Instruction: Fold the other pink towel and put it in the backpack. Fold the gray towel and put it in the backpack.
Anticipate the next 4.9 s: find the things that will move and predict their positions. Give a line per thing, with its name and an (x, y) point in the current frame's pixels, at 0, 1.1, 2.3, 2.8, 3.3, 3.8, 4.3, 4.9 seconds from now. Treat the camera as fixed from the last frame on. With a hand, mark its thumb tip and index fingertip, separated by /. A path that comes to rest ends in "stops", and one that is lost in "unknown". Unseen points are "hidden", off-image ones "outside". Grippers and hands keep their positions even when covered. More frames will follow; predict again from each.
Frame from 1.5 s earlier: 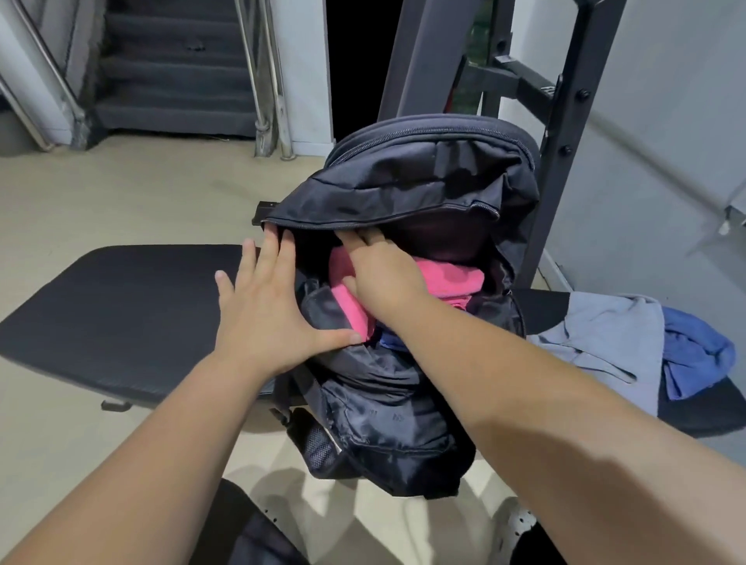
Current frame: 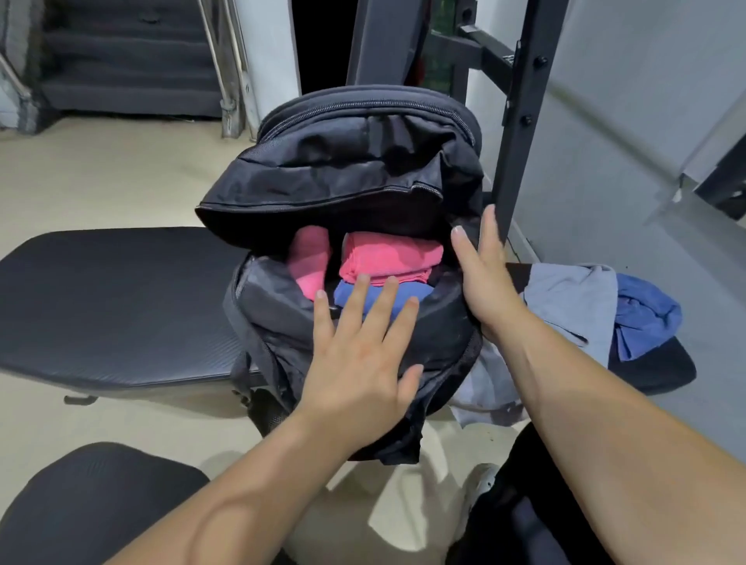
black backpack: (350, 274) (53, 247) (216, 252) stops
gray towel: (565, 315) hidden (530, 334) (439, 325) (419, 316) (414, 306) stops
blue towel: (645, 315) (645, 315) (645, 315) (645, 315) (645, 315) (514, 312) (566, 305) (610, 305)
left hand: (412, 368)/(404, 302) (155, 312)/(122, 256) (456, 363)/(442, 327) (384, 311)/(332, 288) (467, 333)/(425, 304) (398, 312)/(362, 280) (455, 320)/(418, 292) (440, 330)/(415, 298)
right hand: (449, 230)/(484, 205) (137, 201)/(176, 176) (468, 291)/(484, 279) (442, 304)/(452, 277) (508, 289)/(496, 255) (482, 326)/(516, 267) (524, 296)/(528, 272) (564, 320)/(547, 293)

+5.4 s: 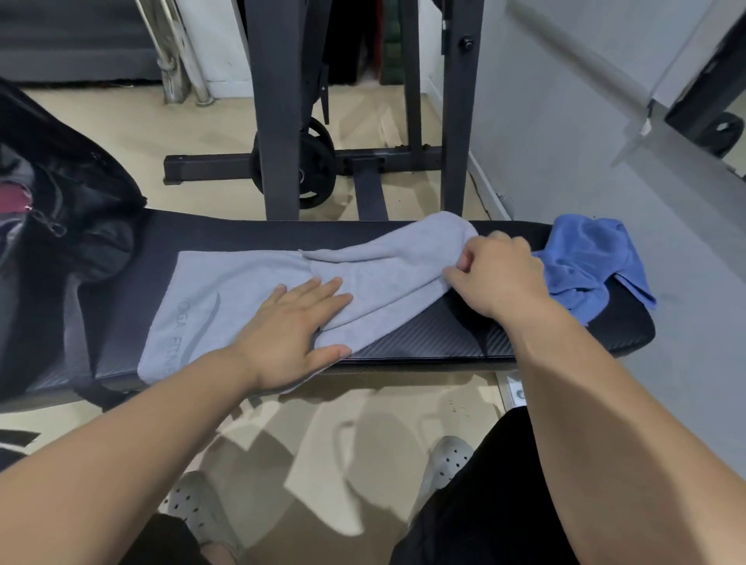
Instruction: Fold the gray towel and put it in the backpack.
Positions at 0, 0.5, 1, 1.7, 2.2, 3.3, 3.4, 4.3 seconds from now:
gray towel: (309, 291) (306, 305) (249, 288) (260, 288) (284, 306) (301, 296) (304, 290) (324, 304)
left hand: (348, 345)/(347, 292) (280, 313)/(279, 282) (232, 272)/(230, 255) (289, 322)/(278, 325) (330, 299)/(324, 309) (419, 308)/(394, 248) (422, 300)/(396, 242) (497, 397)/(502, 316)
right hand: (448, 268)/(462, 268) (342, 272)/(309, 235) (411, 223)/(413, 236) (377, 296)/(386, 287) (439, 265)/(450, 275) (463, 252)/(467, 227) (464, 247)/(477, 216) (544, 263)/(531, 249)

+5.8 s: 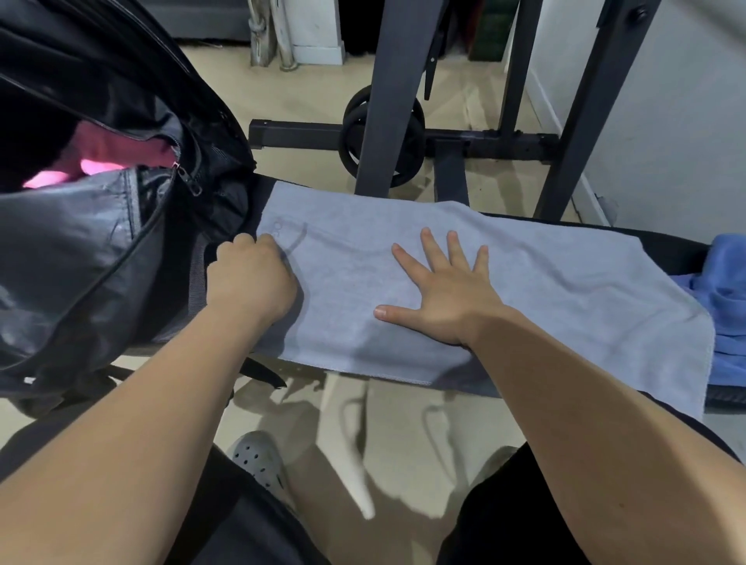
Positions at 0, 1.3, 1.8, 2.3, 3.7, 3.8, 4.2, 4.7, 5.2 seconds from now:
gray towel: (466, 291) (511, 296) (509, 295) (504, 295) (465, 300) (440, 298) (404, 289) (397, 286) (394, 286)
left hand: (280, 261)/(263, 253) (382, 304)/(365, 297) (422, 309)/(381, 302) (428, 347)/(414, 339) (399, 324)/(358, 252) (374, 319)/(338, 250) (380, 321)/(351, 298) (397, 353)/(386, 333) (404, 359)/(382, 339)
right hand: (379, 307)/(396, 242) (391, 260)/(388, 233) (438, 229)/(441, 221) (427, 232)/(450, 245) (397, 267)/(411, 224) (382, 267)/(392, 230) (387, 234)/(397, 209) (384, 217)/(396, 226) (401, 228)/(410, 182)

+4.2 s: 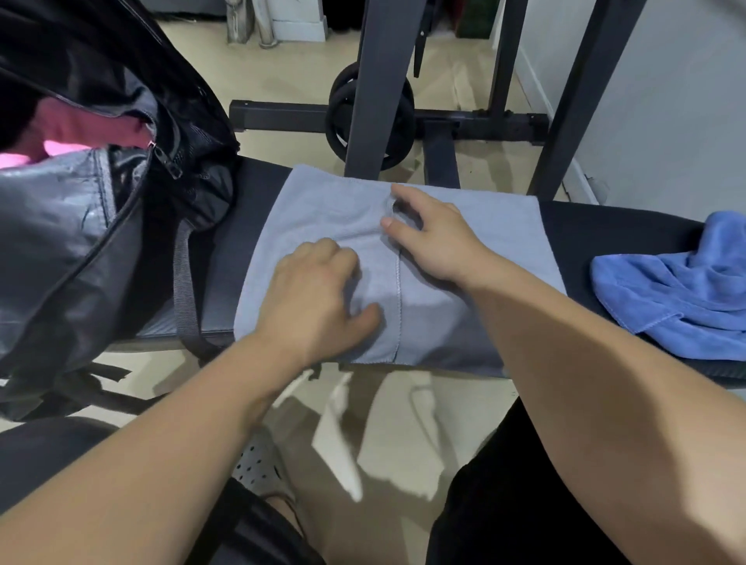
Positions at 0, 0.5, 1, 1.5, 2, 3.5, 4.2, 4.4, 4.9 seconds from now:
gray towel: (402, 274) (395, 271) (390, 272) (388, 273) (440, 240) (445, 277) (421, 304) (429, 320) (420, 319)
left hand: (378, 308)/(347, 284) (397, 341)/(384, 320) (404, 346)/(380, 326) (379, 328)/(358, 328) (549, 301)/(522, 301) (455, 287)/(411, 231) (392, 293)/(362, 243) (370, 254)/(348, 249) (320, 267)/(319, 266)
right hand: (383, 217)/(392, 191) (378, 200)/(391, 208) (396, 211)/(404, 162) (395, 228)/(400, 166) (508, 162)/(526, 103) (463, 259)/(475, 218) (456, 254)/(464, 229) (487, 256)/(473, 248) (490, 273)/(500, 272)

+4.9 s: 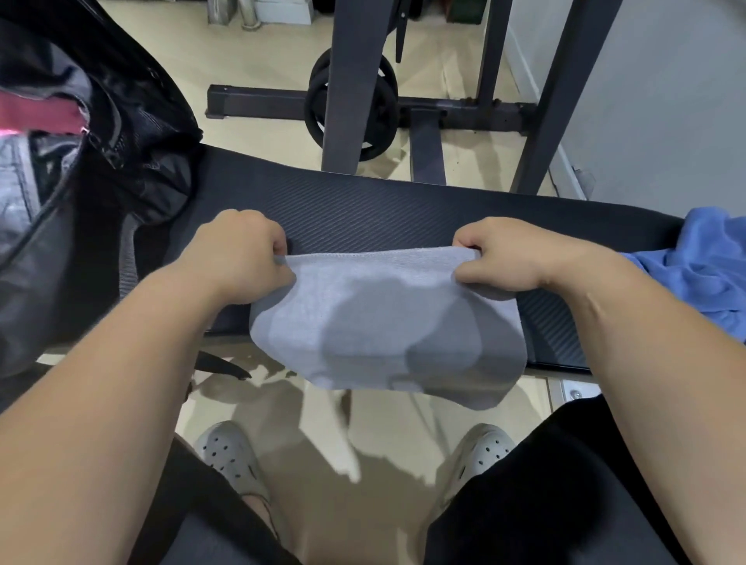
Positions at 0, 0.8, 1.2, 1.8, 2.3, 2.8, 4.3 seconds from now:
gray towel: (387, 320) (401, 223) (400, 263) (398, 273) (376, 273) (383, 270) (417, 261)
left hand: (282, 264)/(280, 264) (296, 92)/(295, 88) (278, 241)/(290, 234) (277, 313)/(286, 311) (304, 240)/(303, 226) (355, 278)/(330, 220) (410, 182)/(379, 173)
right hand: (461, 272)/(470, 271) (507, 147)/(510, 147) (519, 250)/(531, 244) (517, 325)/(524, 317) (425, 231)/(442, 207) (395, 266)/(419, 212) (487, 177)/(467, 221)

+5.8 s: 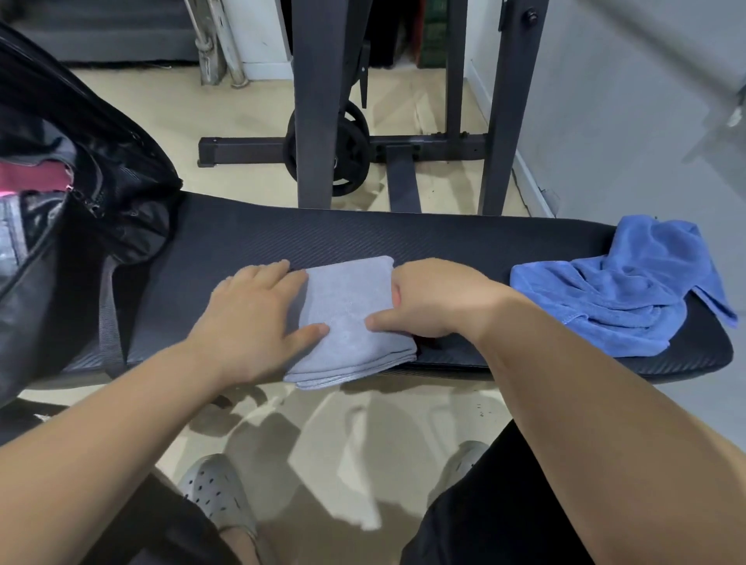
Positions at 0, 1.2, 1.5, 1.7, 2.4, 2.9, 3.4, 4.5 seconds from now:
black backpack: (64, 210) (64, 210) (64, 210) (64, 210) (64, 210) (64, 210) (64, 210) outside
gray towel: (347, 320) (348, 308) (348, 254) (346, 257) (339, 272) (337, 275) (323, 290) outside
left hand: (330, 323)/(304, 272) (315, 297)/(319, 269) (293, 240)/(300, 230) (286, 255)/(296, 242) (359, 333)/(327, 261) (325, 283)/(300, 240) (309, 295)/(300, 251) (30, 276)/outside
right hand: (370, 318)/(407, 315) (378, 316)/(377, 275) (374, 245)/(384, 224) (366, 272)/(375, 237) (349, 274)/(376, 266) (356, 279)/(357, 235) (333, 296)/(340, 263) outside

